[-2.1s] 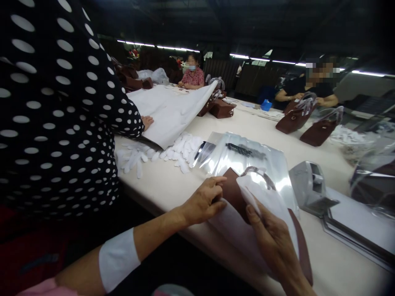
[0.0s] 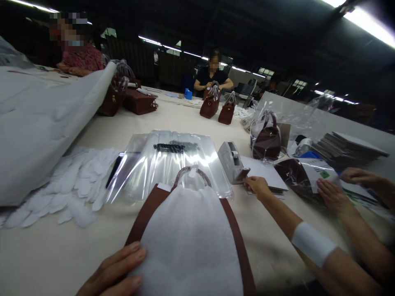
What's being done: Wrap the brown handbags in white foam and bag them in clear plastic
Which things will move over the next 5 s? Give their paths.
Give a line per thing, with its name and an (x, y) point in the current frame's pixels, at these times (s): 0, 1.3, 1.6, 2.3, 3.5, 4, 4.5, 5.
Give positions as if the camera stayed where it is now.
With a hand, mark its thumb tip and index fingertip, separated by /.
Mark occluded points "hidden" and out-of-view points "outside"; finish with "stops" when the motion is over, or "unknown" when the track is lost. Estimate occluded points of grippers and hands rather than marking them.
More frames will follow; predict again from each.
brown handbag with white foam wrap: (187, 243) (172, 280) (173, 276) (188, 264) (192, 240) (225, 227) (280, 207) (280, 207)
piece of clear tape: hidden outside (136, 295) hidden hidden hidden hidden hidden
left hand: (123, 289)/(140, 281) outside/(114, 288) outside outside/(148, 294) (141, 291)/(146, 295) (154, 211)/(161, 196) (155, 200)/(147, 200) (161, 201)/(156, 201)
right hand: (249, 176)/(249, 181) outside outside outside (195, 162)/(197, 172) unknown

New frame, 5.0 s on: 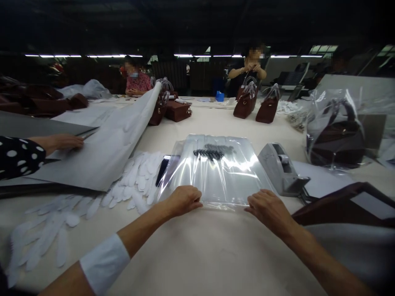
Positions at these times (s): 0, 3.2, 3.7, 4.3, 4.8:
brown handbag with white foam wrap: (352, 230) (352, 230) outside outside (262, 275)
clear printed plastic bag: (216, 171) (203, 168) (205, 172) (211, 179) (199, 183)
left hand: (200, 203)/(196, 202) (227, 196)/(228, 196) (239, 193)/(237, 191) (260, 214)/(250, 212) (188, 218)/(196, 208)

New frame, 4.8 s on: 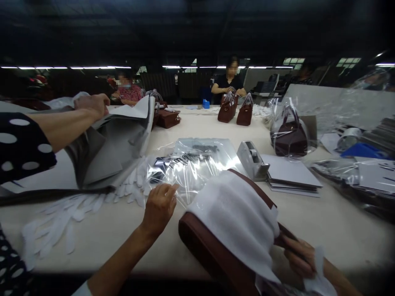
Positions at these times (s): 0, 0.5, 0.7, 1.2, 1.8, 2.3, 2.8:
brown handbag with white foam wrap: (230, 230) (225, 209) (224, 203) (206, 209) (205, 212) (213, 195) (222, 183)
clear printed plastic bag: (184, 173) (179, 166) (171, 165) (164, 174) (162, 171) (212, 156) (210, 173)
left hand: (175, 196)/(181, 188) (175, 195)/(180, 187) (180, 192)/(185, 183) (226, 181)/(226, 182) (214, 162)/(212, 167) (175, 192)/(153, 178) (183, 215)/(184, 204)
right hand: (280, 237)/(269, 236) (266, 231)/(259, 225) (259, 225)/(251, 221) (246, 219)/(239, 210) (243, 216)/(234, 207) (247, 225)/(238, 219) (247, 215)/(239, 214)

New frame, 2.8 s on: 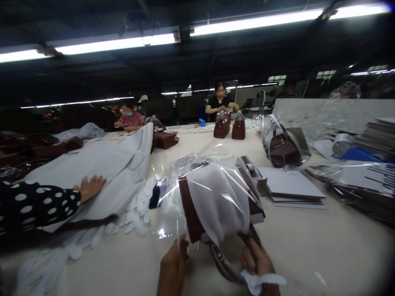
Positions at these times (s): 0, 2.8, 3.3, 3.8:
brown handbag with white foam wrap: (219, 204) (197, 195) stops
clear printed plastic bag: (207, 193) (197, 194) (187, 195) (189, 193)
left hand: (182, 243)/(182, 230) (177, 231)/(182, 222) (167, 214)/(170, 213) (164, 220)/(168, 217)

